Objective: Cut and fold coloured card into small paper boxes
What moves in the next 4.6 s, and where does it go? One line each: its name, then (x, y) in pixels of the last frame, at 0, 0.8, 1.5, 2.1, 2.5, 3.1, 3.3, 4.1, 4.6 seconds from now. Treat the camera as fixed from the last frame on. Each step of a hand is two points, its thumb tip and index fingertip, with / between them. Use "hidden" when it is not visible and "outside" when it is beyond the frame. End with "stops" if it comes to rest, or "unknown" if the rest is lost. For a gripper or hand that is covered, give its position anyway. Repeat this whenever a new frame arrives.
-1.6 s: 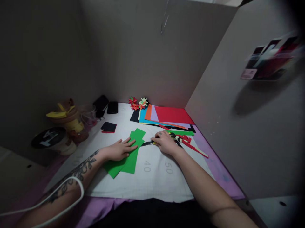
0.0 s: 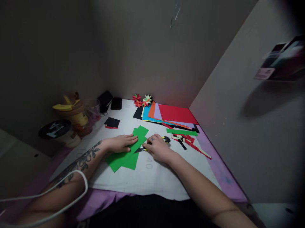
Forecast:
green card strips: (129, 151) (127, 151) (131, 152) (133, 153) (137, 143) (140, 129) (137, 130) (137, 134) (138, 134)
black and yellow utility knife: (152, 145) (132, 163) (179, 136) (187, 143) stops
left hand: (130, 152)/(139, 141) (130, 149)/(139, 141) (135, 151)/(133, 136) (136, 154)/(137, 133) (137, 144)/(137, 144) (121, 133)/(123, 128) (124, 130)/(124, 125) (126, 137)/(127, 130) (127, 135)/(128, 133)
right hand: (147, 149)/(143, 147) (133, 169)/(127, 165) (178, 137)/(176, 134) (144, 139)/(145, 136) (148, 130)/(150, 121) (152, 128)/(153, 121) (152, 129)/(154, 124) (150, 135)/(150, 128) (151, 134)/(149, 131)

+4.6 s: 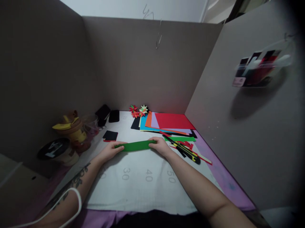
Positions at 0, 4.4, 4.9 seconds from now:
green card strips: (136, 146) (145, 146) (146, 141)
left hand: (126, 148)/(127, 146) (121, 119)/(120, 119) unknown
right hand: (149, 144)/(148, 141) (145, 139)/(145, 140) (148, 138)/(145, 140)

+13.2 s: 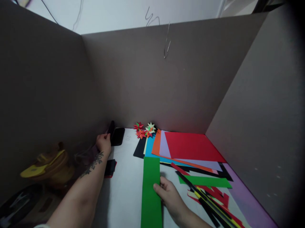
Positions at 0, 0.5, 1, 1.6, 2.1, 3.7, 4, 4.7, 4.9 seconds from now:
left hand: (108, 134)/(107, 135) (116, 136)/(116, 136) (107, 140)/(106, 133) (115, 137)/(103, 137) (119, 136)/(107, 133) (116, 137)/(103, 138) unknown

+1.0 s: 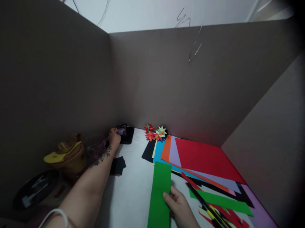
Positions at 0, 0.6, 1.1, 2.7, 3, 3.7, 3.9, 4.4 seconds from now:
black phone with cable: (121, 131) (121, 131) (122, 130) (122, 131) (121, 130) (118, 127) (117, 126) (115, 127)
left hand: (117, 136)/(116, 129) (125, 134)/(114, 132) (129, 134)/(118, 129) (126, 134)/(113, 133) unknown

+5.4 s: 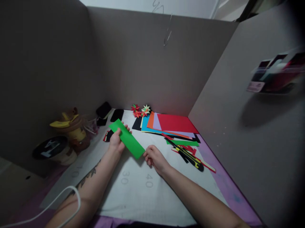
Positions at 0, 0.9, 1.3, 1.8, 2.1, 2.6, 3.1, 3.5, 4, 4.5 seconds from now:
green card strips: (128, 138) (140, 145) (140, 141) (133, 141) (139, 146) (139, 140) (144, 141) (146, 140) stops
left hand: (121, 127)/(124, 122) (130, 146)/(133, 141) (127, 134)/(127, 131) (135, 135)/(137, 130) (139, 140)/(142, 135) (138, 136)/(141, 136) (143, 138)/(145, 139) (148, 146)/(149, 141) (148, 145)/(149, 142) (148, 143)/(149, 142)
right hand: (144, 151)/(146, 153) (153, 146)/(152, 143) (157, 144)/(156, 144) (150, 147)/(147, 148) (152, 155)/(146, 150) (150, 153)/(148, 157) (151, 149)/(154, 155) (152, 147)/(155, 153) stops

